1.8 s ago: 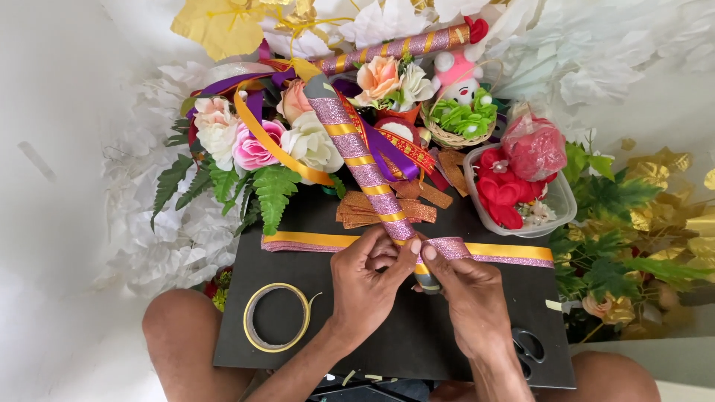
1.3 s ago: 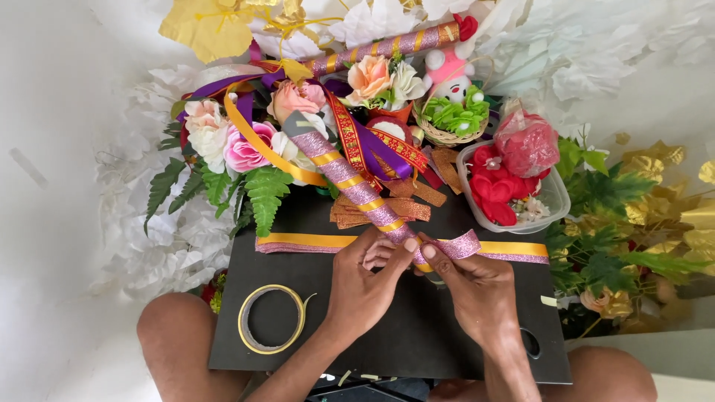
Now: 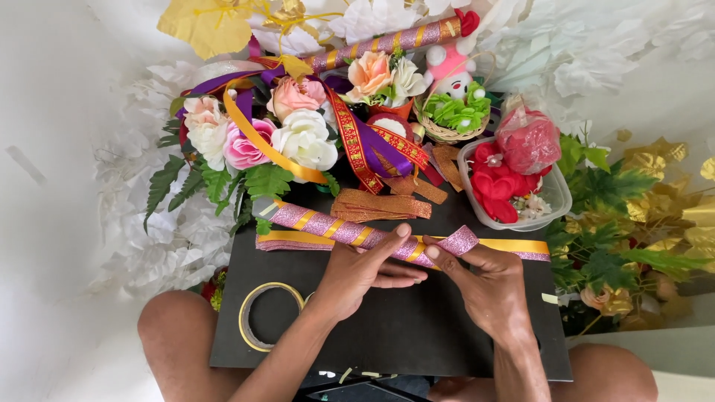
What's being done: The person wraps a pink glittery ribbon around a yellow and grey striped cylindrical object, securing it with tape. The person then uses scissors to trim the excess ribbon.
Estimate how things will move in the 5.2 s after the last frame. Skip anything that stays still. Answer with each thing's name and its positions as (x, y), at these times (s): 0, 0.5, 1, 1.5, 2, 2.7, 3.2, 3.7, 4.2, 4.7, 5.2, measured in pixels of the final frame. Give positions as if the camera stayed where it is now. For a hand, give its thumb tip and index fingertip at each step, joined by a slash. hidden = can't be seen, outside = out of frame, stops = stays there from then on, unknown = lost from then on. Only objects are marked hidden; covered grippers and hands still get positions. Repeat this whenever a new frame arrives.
left hand: (411, 232)/(416, 233) (409, 240)/(419, 243) (414, 238)/(424, 242) (414, 248)/(424, 242) (414, 238)/(427, 239) (416, 235)/(428, 236) (414, 240)/(420, 239) (416, 238)/(423, 240) (411, 246)/(416, 243) (413, 255)/(415, 246) (412, 248)/(417, 247)
right hand: (431, 254)/(430, 238) (429, 250)/(424, 237) (432, 252)/(429, 239) (433, 250)/(426, 239) (432, 252)/(432, 235) (439, 246)/(439, 230) (431, 252)/(430, 237) (436, 250)/(435, 237) (429, 251)/(428, 239) (431, 257)/(424, 259) (432, 259)/(430, 242)

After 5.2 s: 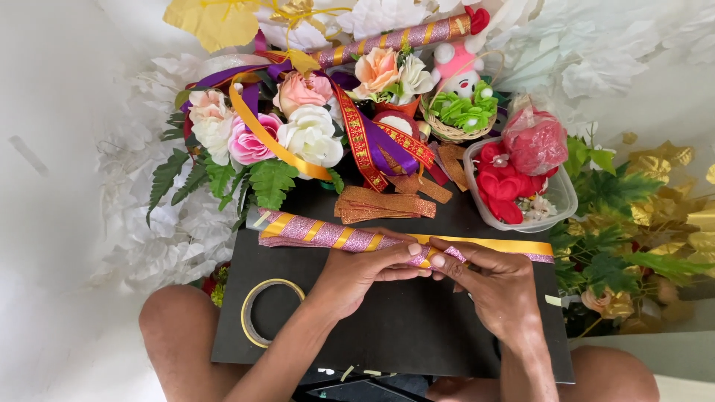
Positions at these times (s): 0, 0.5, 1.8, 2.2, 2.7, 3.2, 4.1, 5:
grey tube wrapped in pink glitter and yellow ribbon: (353, 240) (353, 239) (352, 256) (346, 276) (345, 272) (343, 271) (341, 280) (328, 279)
left hand: (417, 247)/(421, 246) (417, 252)/(414, 249) (434, 288)/(415, 244) (422, 295)/(403, 270) (424, 285)/(399, 265) (422, 284)/(399, 265) (417, 291)/(403, 277) (402, 282)/(387, 289)
right hand: (436, 259)/(434, 241) (436, 258)/(432, 244) (429, 282)/(427, 252) (424, 289)/(418, 260) (430, 284)/(428, 264) (427, 274)/(424, 262) (426, 290)/(422, 259) (456, 300)/(449, 289)

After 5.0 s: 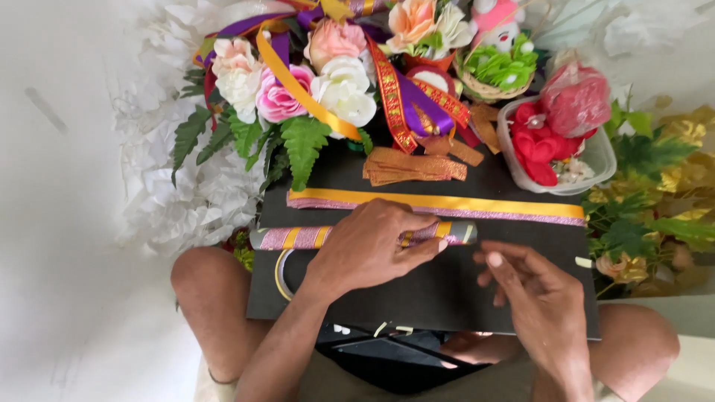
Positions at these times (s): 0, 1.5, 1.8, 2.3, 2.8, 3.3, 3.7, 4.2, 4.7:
grey tube wrapped in pink glitter and yellow ribbon: (363, 237) (364, 240) (364, 239) (363, 241) (362, 244) (365, 244) (369, 246) (378, 249) (410, 234)
left hand: (439, 241)/(422, 248) (439, 253)/(404, 261) (437, 253)/(400, 259) (442, 255)/(404, 262) (441, 253)/(400, 262) (440, 255)/(400, 262) (446, 259)/(416, 265) (453, 267)/(424, 269) (479, 259)/(445, 260)
right hand: (487, 261)/(478, 252) (469, 260)/(469, 258) (464, 255)/(466, 253) (462, 257)/(468, 257) (462, 259)/(462, 249) (460, 270)/(456, 241) (465, 255)/(454, 242) (477, 257)/(462, 256) (494, 269)/(487, 242)

